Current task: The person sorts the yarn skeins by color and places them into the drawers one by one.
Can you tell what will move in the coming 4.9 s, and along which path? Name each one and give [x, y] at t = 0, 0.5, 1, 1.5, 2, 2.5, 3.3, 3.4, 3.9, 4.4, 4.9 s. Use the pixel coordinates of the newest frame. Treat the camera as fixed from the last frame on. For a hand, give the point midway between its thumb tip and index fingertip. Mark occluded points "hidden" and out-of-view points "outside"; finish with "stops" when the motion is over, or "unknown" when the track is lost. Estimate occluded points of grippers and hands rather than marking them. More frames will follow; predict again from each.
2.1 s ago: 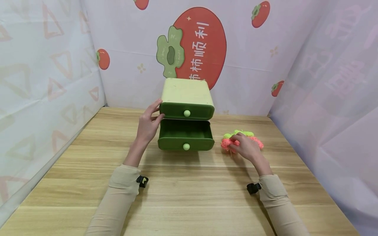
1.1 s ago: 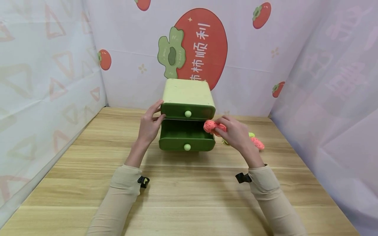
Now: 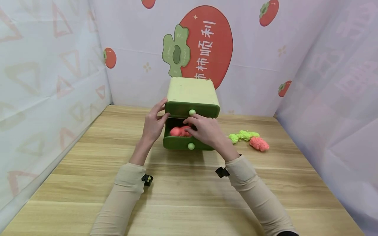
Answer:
right hand: [185, 127] [192, 127] [205, 126] [217, 126] [231, 130] [245, 137] [259, 143] [260, 144] [260, 144] [259, 145] [257, 141]

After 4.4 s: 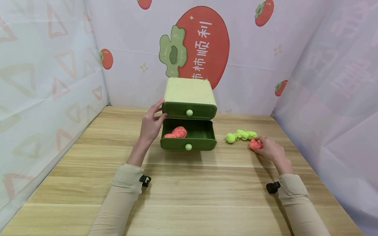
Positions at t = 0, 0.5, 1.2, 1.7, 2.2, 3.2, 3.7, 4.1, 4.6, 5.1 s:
coral pink yarn skein: [256, 145] [254, 140] [240, 131] [228, 128] [213, 126] [194, 134] stops
right hand: [256, 144] [254, 140] [239, 130] [227, 128] [212, 127] [201, 126] [201, 133] [192, 141] [187, 150] [187, 149]

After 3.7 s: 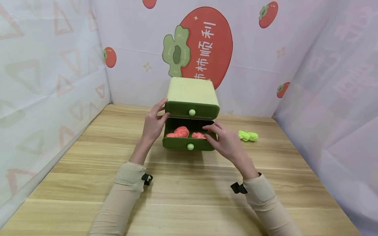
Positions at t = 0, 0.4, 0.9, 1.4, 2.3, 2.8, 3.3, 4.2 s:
green drawer with round knob: [190, 139] [190, 139] [190, 139] [190, 139] [191, 133] [190, 130] [190, 127] [190, 124]
left hand: [168, 106] [168, 106] [168, 106] [170, 109] [170, 117] [169, 117] [169, 114] [169, 113]
right hand: [204, 133] [194, 140] [190, 150] [190, 148] [190, 140] [189, 136] [188, 132] [188, 130]

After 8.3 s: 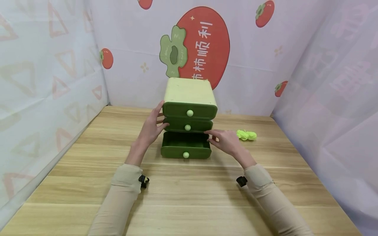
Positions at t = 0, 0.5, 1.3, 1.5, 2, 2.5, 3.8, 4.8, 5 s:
neon yellow yarn skein: hidden hidden [232, 138] [232, 138] [231, 138] [228, 136] [194, 138] [173, 144] [173, 144]
right hand: [206, 138] [216, 134] [231, 138] [232, 139] [232, 139] [229, 138] [193, 141] [187, 138] [192, 137]

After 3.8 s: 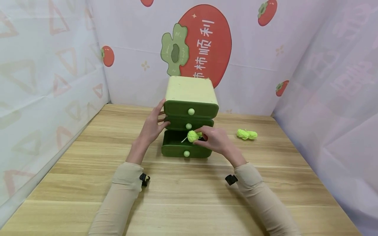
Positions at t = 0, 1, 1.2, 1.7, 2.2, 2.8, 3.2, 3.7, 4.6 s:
neon yellow yarn skein: [195, 136] [174, 143] stops
right hand: [194, 139] [188, 137] [193, 136] [204, 135] [218, 133] [234, 130] [244, 131] [247, 136] [242, 135]

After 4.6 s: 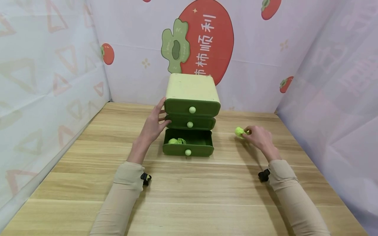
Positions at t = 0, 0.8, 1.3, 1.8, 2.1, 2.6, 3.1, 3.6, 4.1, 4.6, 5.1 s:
neon yellow yarn skein: [242, 132] [225, 132] [211, 133] [200, 137] [196, 137] [195, 141] [195, 140] [195, 140] [195, 140] [195, 140] hidden
right hand: [244, 134] [228, 135] [215, 137] [203, 139] [199, 139] [197, 141] [189, 151] [187, 154] [188, 153] [189, 148] [189, 143]

